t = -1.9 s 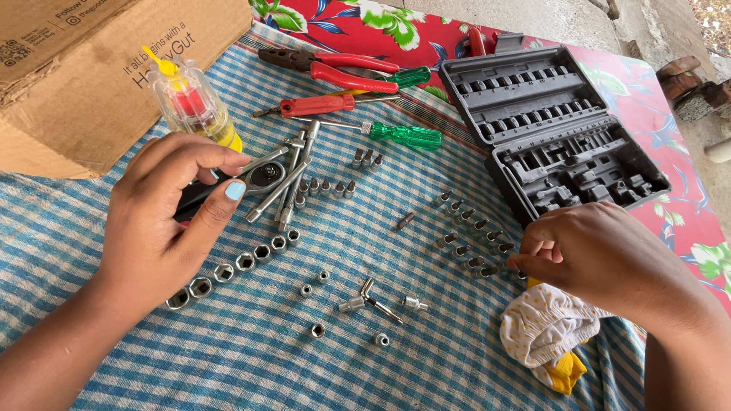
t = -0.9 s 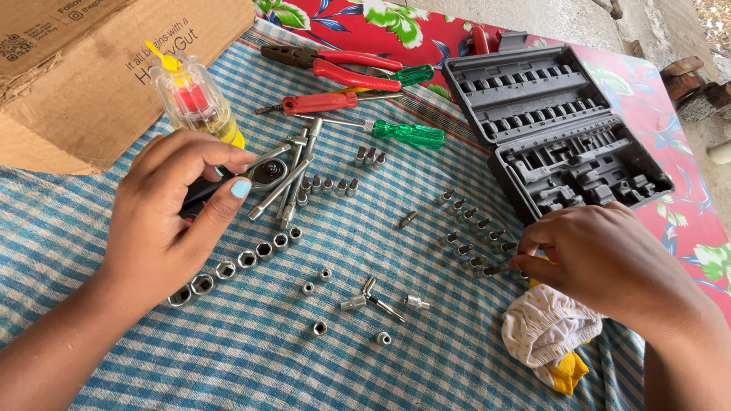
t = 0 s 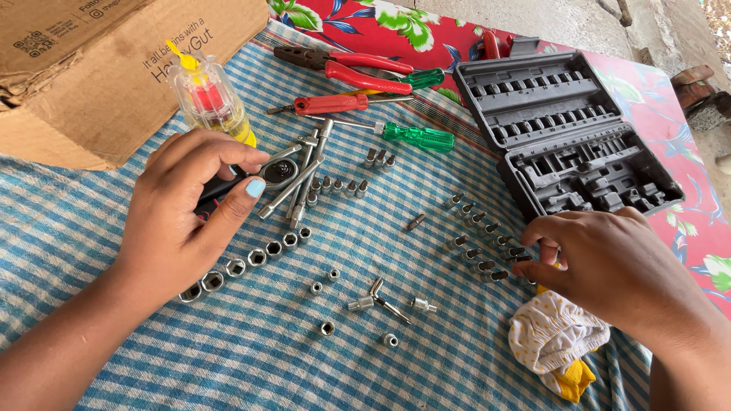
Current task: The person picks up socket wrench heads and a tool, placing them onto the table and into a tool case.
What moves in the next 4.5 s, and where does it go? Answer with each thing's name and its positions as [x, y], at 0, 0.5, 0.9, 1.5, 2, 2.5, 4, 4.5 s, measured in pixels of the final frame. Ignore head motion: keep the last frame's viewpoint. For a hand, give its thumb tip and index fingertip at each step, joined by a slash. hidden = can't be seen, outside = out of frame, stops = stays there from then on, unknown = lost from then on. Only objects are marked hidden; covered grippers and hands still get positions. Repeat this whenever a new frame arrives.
chrome bit socket with dark tip: [490, 228] [490, 228] [490, 228] [490, 228] [490, 228] [495, 230] [505, 240] [505, 240]
right hand: [514, 270]/[536, 255] [506, 263]/[532, 262] [507, 263]/[529, 259] [538, 231]/[545, 226] [505, 232]/[513, 227] [493, 231]/[507, 227] [533, 265]/[551, 261] [529, 236]/[531, 231]

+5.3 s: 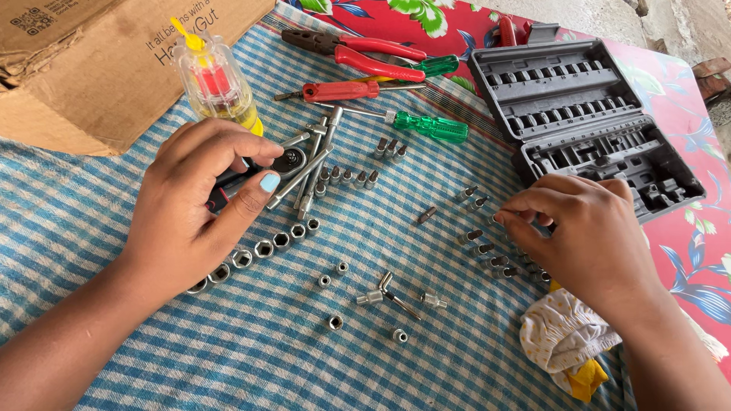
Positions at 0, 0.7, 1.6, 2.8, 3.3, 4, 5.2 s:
chrome bit socket with dark tip: [468, 193] [468, 193] [468, 193] [468, 193] [468, 193] [468, 193] [503, 197]
chrome bit socket with dark tip: [479, 203] [479, 203] [479, 203] [479, 203] [479, 207] [465, 223] [469, 229]
chrome bit socket with dark tip: [498, 218] [510, 231] stops
right hand: [504, 219]/[511, 218] [537, 253]/[566, 255] [552, 277]/[578, 283] [547, 222]/[541, 217] [487, 209]/[488, 203] [469, 221]/[478, 219] [513, 196]/[516, 191]

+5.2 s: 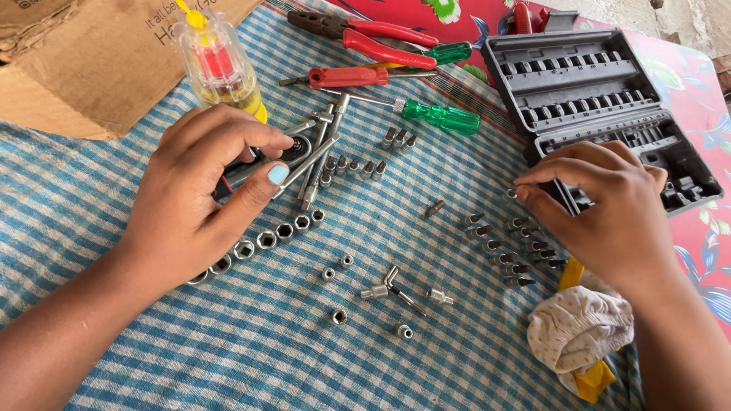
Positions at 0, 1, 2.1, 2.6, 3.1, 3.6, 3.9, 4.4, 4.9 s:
chrome bit socket with dark tip: [513, 193] [513, 224] stops
small chrome hex socket: [339, 316] [339, 316] [339, 316] [339, 316] [339, 316] [339, 316] [339, 316] [339, 316] [352, 350]
left hand: [280, 171]/[281, 149] [268, 181]/[263, 157] [313, 256]/[325, 233] [323, 235]/[311, 209] [326, 231]/[327, 211] [316, 230]/[333, 210] [324, 252]/[328, 229] [325, 324]/[355, 311] [328, 363]/[340, 344]
right hand: [523, 192]/[527, 187] [477, 346]/[482, 347] [433, 322]/[414, 317] [400, 382]/[402, 385] [395, 374]/[406, 369] [394, 378]/[404, 365] [416, 383]/[408, 372] [440, 342]/[440, 336] [440, 358]/[435, 339]

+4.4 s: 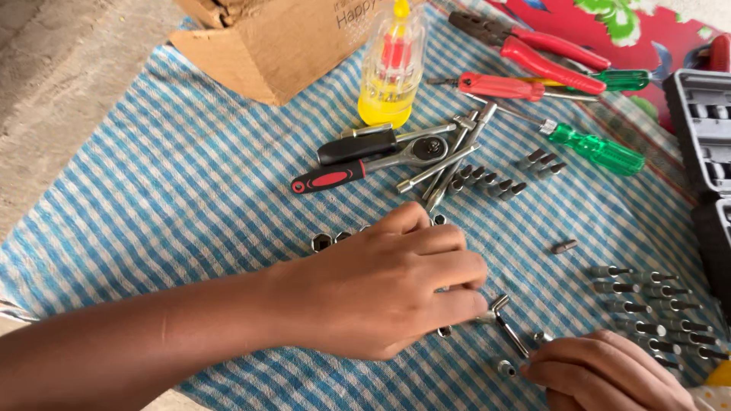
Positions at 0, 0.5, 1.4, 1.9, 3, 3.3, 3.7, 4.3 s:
small chrome hex socket: [443, 331] [453, 346] [457, 212] stops
tiny chrome socket: [440, 272] [440, 272] [440, 272] [440, 272] hidden hidden [453, 282] [505, 340]
left hand: [453, 314]/[484, 311] [442, 349]/[458, 337] [463, 230]/[480, 213] [463, 235]/[477, 220] [464, 287]/[484, 267] [453, 316]/[467, 274] [462, 297]/[449, 278] [494, 339]/[510, 318]
right hand: [537, 369]/[538, 363] [530, 384]/[530, 364] [516, 378]/[516, 363] [514, 374]/[513, 367] [521, 399]/[526, 382] [519, 372]/[527, 364] [525, 356]/[531, 347] [519, 367]/[522, 351]

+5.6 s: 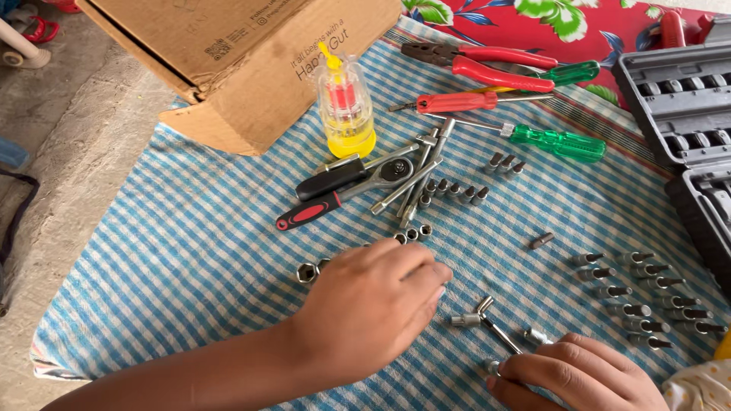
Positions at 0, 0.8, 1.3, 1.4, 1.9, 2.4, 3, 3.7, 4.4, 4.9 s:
tiny chrome socket: hidden [407, 286] [407, 286] [407, 286] [407, 286] hidden hidden hidden [464, 266] [456, 284]
tiny chrome socket: [441, 285] [457, 296] [434, 248] [428, 233] hidden hidden [436, 231] stops
short chrome socket: [493, 368] [493, 368] [493, 368] [493, 368] [493, 368] [493, 368] [493, 368] [493, 368] [504, 364] [513, 353]
left hand: [440, 302]/[444, 277] [431, 305]/[444, 285] [423, 256]/[429, 238] [417, 238]/[426, 223] [451, 231]/[457, 221] [443, 237]/[447, 226] [413, 305]/[396, 308] [424, 323]/[413, 318] [449, 280]/[462, 259] [445, 305]/[442, 287]
right hand: [506, 398]/[496, 380] [505, 384]/[495, 376] [506, 392]/[493, 374] [505, 399]/[496, 375] [503, 400]/[495, 384] [504, 397]/[497, 375] [538, 364]/[524, 366] [510, 378]/[508, 353] [510, 376]/[510, 349] [534, 348]/[525, 334]

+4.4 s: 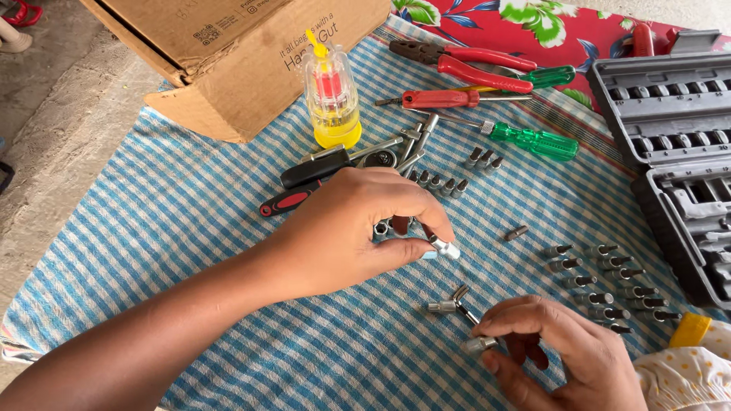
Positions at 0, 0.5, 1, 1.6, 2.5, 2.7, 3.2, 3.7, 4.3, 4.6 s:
tiny chrome socket: [447, 249] [438, 270] [428, 271] [429, 269] hidden hidden hidden hidden hidden hidden
short chrome socket: [481, 344] [490, 336] [494, 342] [479, 345] [463, 342] [462, 341] [459, 343] [468, 349] hidden hidden
left hand: [431, 259]/[444, 238] [427, 286]/[425, 269] [418, 283]/[420, 269] [414, 264]/[413, 269] [435, 300]/[419, 300] [446, 307]/[427, 304] [452, 299]/[443, 295] [454, 307]/[446, 309] [453, 349]/[460, 344] [445, 343]/[464, 338]
right hand: [487, 358]/[487, 331] [510, 332]/[502, 319] [514, 332]/[507, 326] [495, 345]/[495, 334] [471, 364]/[471, 340] [471, 364]/[470, 339] [467, 369]/[468, 344] [480, 346]/[492, 334] [478, 359]/[491, 330] [476, 354]/[485, 334]

